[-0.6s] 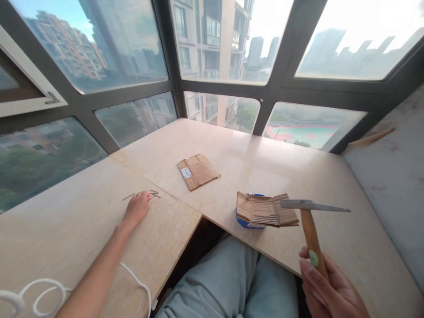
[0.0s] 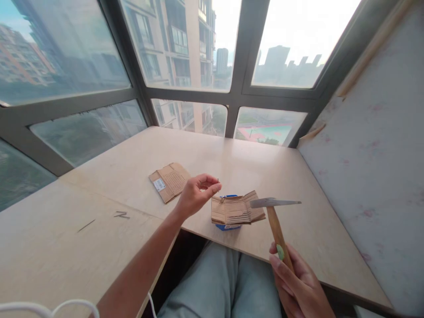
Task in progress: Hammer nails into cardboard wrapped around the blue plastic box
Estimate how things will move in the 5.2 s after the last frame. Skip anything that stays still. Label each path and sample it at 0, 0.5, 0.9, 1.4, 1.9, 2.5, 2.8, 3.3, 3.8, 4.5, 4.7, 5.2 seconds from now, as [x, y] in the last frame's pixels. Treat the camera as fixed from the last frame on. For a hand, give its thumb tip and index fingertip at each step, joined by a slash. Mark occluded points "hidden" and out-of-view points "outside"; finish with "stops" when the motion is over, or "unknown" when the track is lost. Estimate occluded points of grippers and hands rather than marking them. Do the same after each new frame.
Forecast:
wooden-handled hammer: [278, 237] [277, 238] [274, 237] [271, 231] [271, 233] [270, 232] [268, 232] [263, 229] [254, 226] [252, 223] stops
short metal nail: [218, 181] [232, 190] [232, 193] [229, 197] [229, 198] [227, 198] stops
left hand: [222, 186]/[218, 185] [234, 191]/[234, 191] [233, 194]/[234, 194] [228, 196]/[232, 197] [228, 197]/[232, 197] [227, 197]/[231, 197] [227, 197]/[230, 197] [227, 197]/[231, 197] [226, 198]/[230, 197] [227, 200]/[230, 193] stops
right hand: [273, 254]/[269, 255] [271, 249]/[267, 252] [268, 247]/[264, 250] [263, 237]/[261, 241] [263, 239]/[262, 242] [262, 240]/[261, 243] [262, 240]/[260, 243] [256, 238]/[256, 241] [247, 232]/[248, 237] [246, 226]/[246, 233] stops

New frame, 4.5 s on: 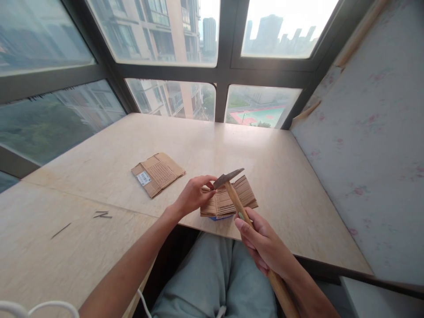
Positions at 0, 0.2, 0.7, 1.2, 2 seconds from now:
wooden-handled hammer: [243, 215] [245, 212] [246, 213] [269, 193] [260, 198]
left hand: [217, 191]/[220, 183] [216, 191]/[219, 181] [215, 191]/[218, 184] [216, 192]/[218, 188] [205, 200]/[199, 194]
right hand: [236, 219]/[238, 225] [237, 218]/[239, 224] [238, 220]/[241, 225] [253, 194]/[262, 196] [245, 192]/[253, 193]

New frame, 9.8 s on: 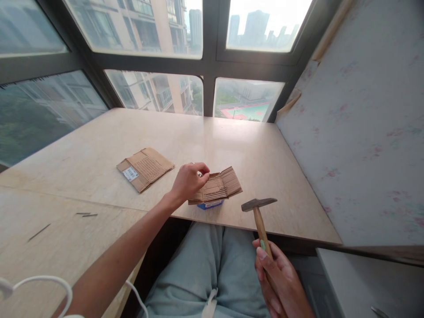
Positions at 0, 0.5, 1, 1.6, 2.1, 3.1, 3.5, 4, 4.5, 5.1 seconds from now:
wooden-handled hammer: [263, 238] [263, 239] [263, 240] [273, 230] [251, 197] [229, 195] [228, 195] [229, 194] [227, 195] [247, 166]
left hand: [208, 174]/[210, 175] [207, 174]/[209, 175] [207, 173]/[208, 174] [207, 174]/[207, 173] [204, 176]/[205, 170] [206, 177]/[205, 178] [206, 178]/[204, 179] stops
right hand: [258, 247]/[254, 241] [258, 246]/[254, 242] [257, 246]/[254, 244] [265, 241]/[259, 236] [244, 203]/[240, 202] [221, 198]/[222, 200] [221, 198]/[222, 201] [222, 198]/[222, 201] [222, 199]/[223, 204] [231, 171]/[243, 173]

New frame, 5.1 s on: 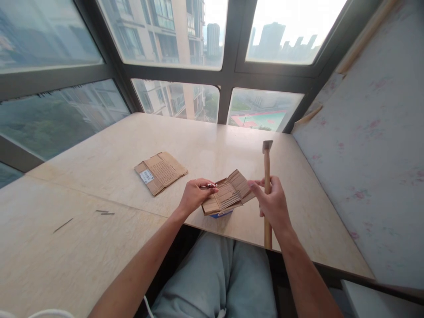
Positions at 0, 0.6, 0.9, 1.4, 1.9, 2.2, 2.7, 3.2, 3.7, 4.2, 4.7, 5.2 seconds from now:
wooden-handled hammer: [267, 179] [261, 204] [274, 221] [305, 221] [266, 208] [266, 208] [264, 209] [259, 205] [263, 202] [266, 201] [265, 201] [263, 203]
folded corrugated cardboard strip: [228, 194] [232, 195] [241, 200] [243, 199] stops
short metal nail: [216, 187] [220, 185] [229, 188] [233, 189] [233, 188] [234, 188] [233, 190] [233, 189] [233, 189] [232, 189] stops
left hand: [221, 189]/[216, 188] [224, 188]/[222, 186] [233, 190]/[231, 189] [237, 192]/[234, 191] [237, 192]/[234, 191] [238, 192]/[234, 191] [238, 193]/[233, 194] [237, 193]/[233, 194] [237, 195]/[234, 192] [235, 195]/[235, 189] [232, 188]/[234, 187] [233, 187]/[232, 191]
right hand: [250, 183]/[261, 186] [247, 196]/[253, 201] [257, 206]/[264, 215] [297, 214]/[291, 219] [262, 210]/[259, 218] [259, 211]/[259, 220] [256, 213]/[258, 223] [252, 208]/[250, 216] [256, 205]/[257, 213] [260, 203]/[261, 212] [258, 203]/[260, 212] [256, 206]/[258, 215]

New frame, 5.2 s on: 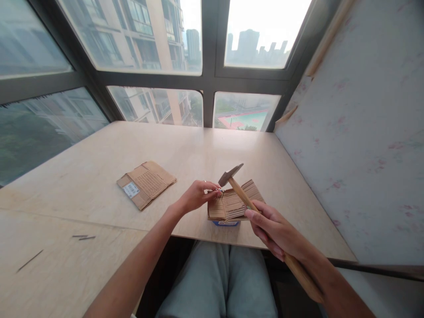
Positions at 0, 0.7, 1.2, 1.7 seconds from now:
wooden-handled hammer: [252, 206] [249, 212] [251, 216] [263, 208]
right hand: [245, 210]/[249, 219] [243, 219]/[248, 226] [243, 220]/[245, 227] [255, 212]/[259, 223]

